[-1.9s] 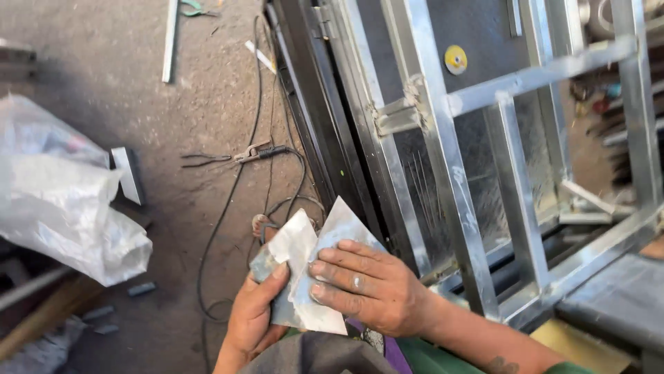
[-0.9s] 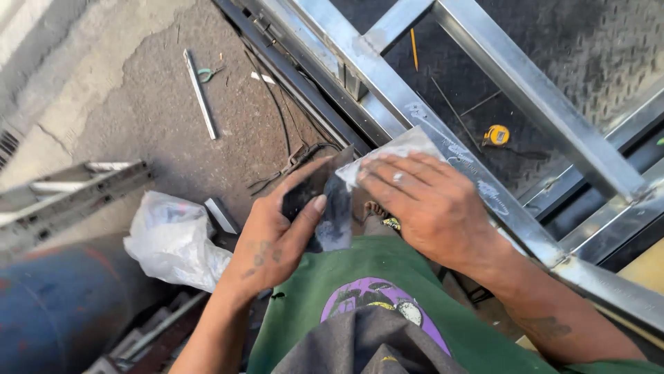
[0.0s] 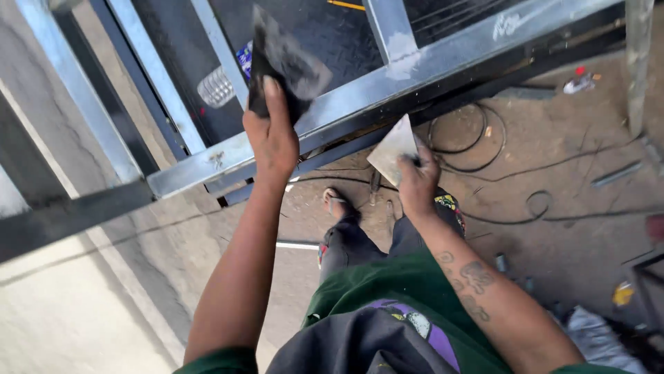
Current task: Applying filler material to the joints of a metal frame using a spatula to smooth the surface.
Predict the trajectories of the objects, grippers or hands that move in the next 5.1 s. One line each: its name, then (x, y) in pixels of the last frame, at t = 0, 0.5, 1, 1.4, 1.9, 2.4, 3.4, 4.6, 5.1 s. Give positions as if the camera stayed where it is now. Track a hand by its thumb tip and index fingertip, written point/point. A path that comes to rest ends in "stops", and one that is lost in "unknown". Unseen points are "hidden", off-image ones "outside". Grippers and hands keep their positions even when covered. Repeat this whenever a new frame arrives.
metal spatula smeared with filler: (282, 71) (327, 51) (307, 44) (311, 47) (305, 45) (301, 48) (400, 39) outside outside
plain grey metal spatula: (396, 152) (412, 126) (414, 123) (415, 120) (417, 117) (413, 120) (536, 124) outside outside
left hand: (266, 82)/(282, 80) (324, 48)/(318, 57) (310, 56)/(305, 59) (314, 58)/(301, 61) (306, 62)/(286, 65) (303, 65)/(273, 76) (396, 82)/(392, 59) outside outside
right hand: (400, 156)/(407, 135) (412, 137)/(426, 121) (415, 119)/(439, 99) (421, 119)/(443, 99) (407, 128)/(422, 108) (404, 133)/(419, 113) (537, 134)/(554, 124) outside outside

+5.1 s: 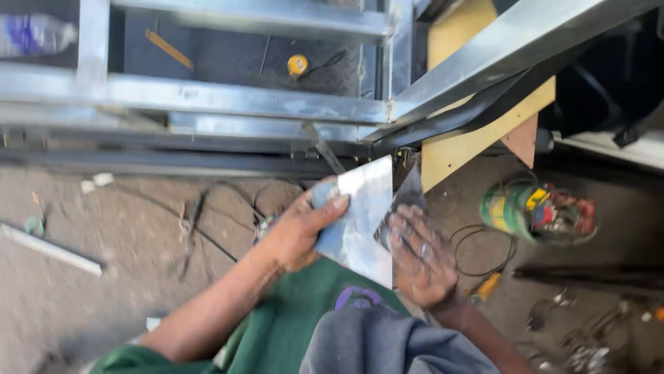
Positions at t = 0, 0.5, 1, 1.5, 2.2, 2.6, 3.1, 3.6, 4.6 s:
metal spatula smeared with filler: (355, 218) (371, 270) (283, 252) (282, 234) (227, 202) (185, 227) (154, 237) (148, 233) (160, 277)
plain grey metal spatula: (407, 199) (440, 197) (272, 190) (274, 161) (191, 164) (158, 192) (125, 204) (117, 196) (130, 220)
left hand: (349, 207)/(359, 203) (365, 261)/(358, 248) (279, 232)/(287, 229) (273, 202)/(280, 205) (213, 186)/(213, 193) (168, 217)/(175, 217) (136, 228)/(142, 227) (130, 223)/(135, 222) (136, 258)/(155, 247)
right hand: (403, 251)/(394, 234) (450, 185)/(468, 163) (327, 179)/(289, 171) (352, 222)/(318, 206) (377, 150)/(382, 118) (372, 141)/(375, 103) (363, 145)/(366, 116) (373, 157)/(374, 126) (223, 298)/(182, 273)

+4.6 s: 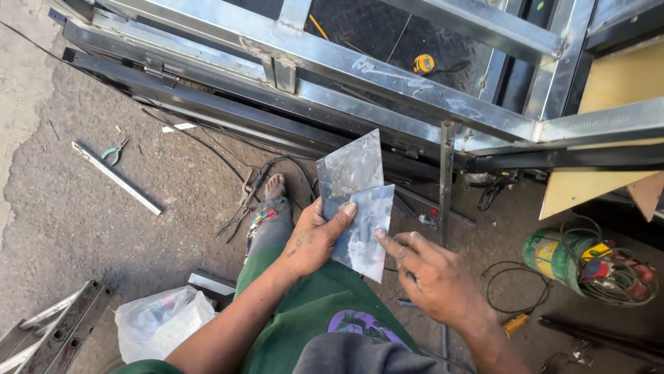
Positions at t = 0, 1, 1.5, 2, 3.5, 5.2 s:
metal spatula smeared with filler: (365, 229) outside (283, 70) (261, 105) outside outside
plain grey metal spatula: (350, 168) outside outside (211, 49) outside outside
left hand: (353, 205)/(359, 199) outside (258, 29)/(253, 46) (236, 79)/(232, 93) outside outside
right hand: (400, 264)/(378, 230) (299, 71)/(310, 32) (339, 56)/(325, 10) outside outside outside

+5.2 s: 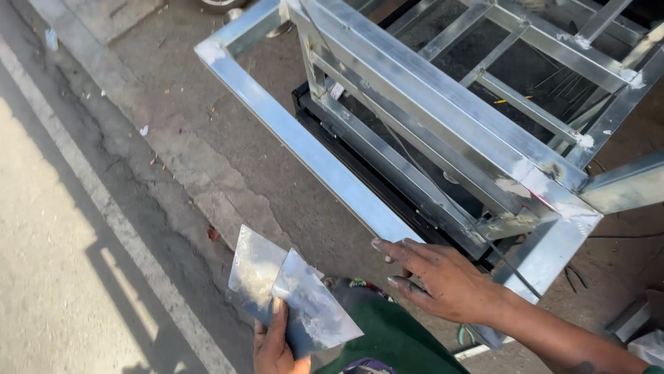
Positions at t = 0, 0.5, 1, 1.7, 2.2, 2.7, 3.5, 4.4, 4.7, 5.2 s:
metal spatula smeared with filler: (311, 308) (184, 166) (83, 55) outside outside outside outside outside outside outside
plain grey metal spatula: (255, 270) (149, 134) (64, 25) outside outside outside outside outside outside outside
right hand: (395, 284)/(375, 242) (223, 121)/(209, 85) (154, 29)/outside outside outside outside outside outside outside outside

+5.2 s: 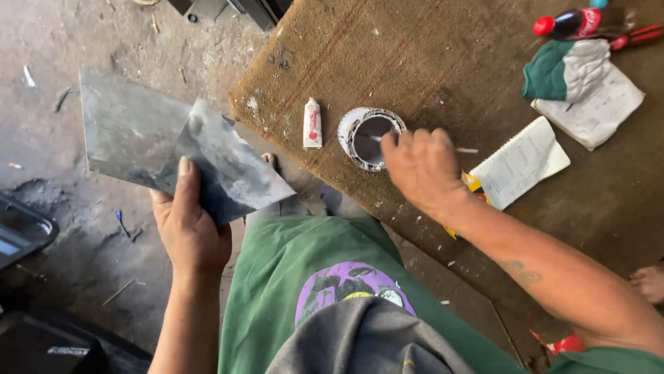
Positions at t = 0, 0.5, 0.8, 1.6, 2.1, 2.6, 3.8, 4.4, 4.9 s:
metal spatula smeared with filler: (230, 166) (290, 171) (316, 146) (338, 160) (291, 204) (301, 171) (305, 104) (243, 107) (386, 100)
plain grey metal spatula: (131, 130) (210, 128) (260, 95) (286, 100) (229, 153) (250, 106) (296, 24) (226, 26) (399, 27)
thin stirring stick: (425, 145) (472, 144) (487, 177) (460, 211) (451, 131) (476, 152) (405, 167) (439, 171) (431, 150)
left hand: (181, 161)/(176, 161) (248, 166)/(253, 160) (286, 138)/(290, 124) (302, 142)/(314, 136) (238, 198)/(243, 187) (257, 148)/(267, 145) (283, 61)/(301, 69) (213, 71)/(222, 77) (382, 56)/(381, 69)
right hand: (399, 149)/(399, 146) (418, 147)/(417, 148) (491, 153)/(492, 145) (499, 156)/(509, 150) (391, 138)/(394, 137) (410, 151)/(413, 153) (440, 194)/(449, 190) (409, 163)/(413, 167) (443, 211)/(448, 205)

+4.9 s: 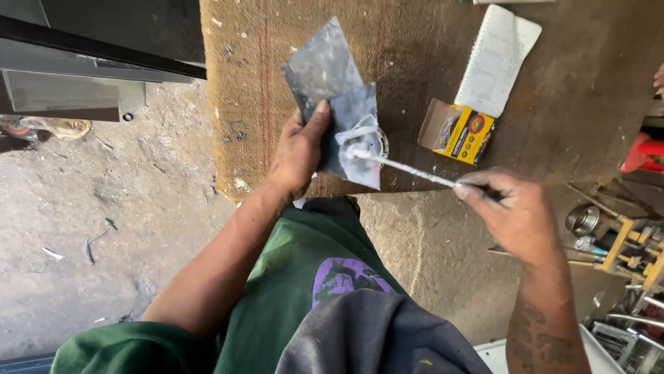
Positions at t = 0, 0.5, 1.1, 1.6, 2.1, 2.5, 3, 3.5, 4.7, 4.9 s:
metal spatula smeared with filler: (353, 135) (283, 133) (263, 239) (291, 209) (367, 172) (314, 197) (259, 260) outside outside outside
plain grey metal spatula: (323, 69) (207, 91) (189, 241) (219, 205) (308, 124) (248, 162) (180, 268) outside outside outside
thin stirring stick: (423, 175) (416, 146) (401, 109) (410, 122) (423, 115) (413, 109) (390, 106) (390, 106) hidden hidden
small white and red hardener tube: (302, 168) (302, 168) (302, 168) (302, 168) (302, 168) (302, 168) (302, 168) (287, 162) outside outside
left hand: (326, 104)/(331, 111) (227, 122)/(235, 121) (235, 239)/(233, 229) (253, 225)/(257, 211) (324, 167)/(333, 155) (273, 199)/(285, 182) (208, 286)/(215, 266) outside outside outside
right hand: (459, 194)/(460, 183) (453, 137)/(456, 147) (378, 132)/(384, 128) (421, 116)/(421, 112) (454, 96)/(444, 88) (438, 101)/(439, 88) (341, 207)/(320, 189) (294, 177)/(292, 150) outside outside

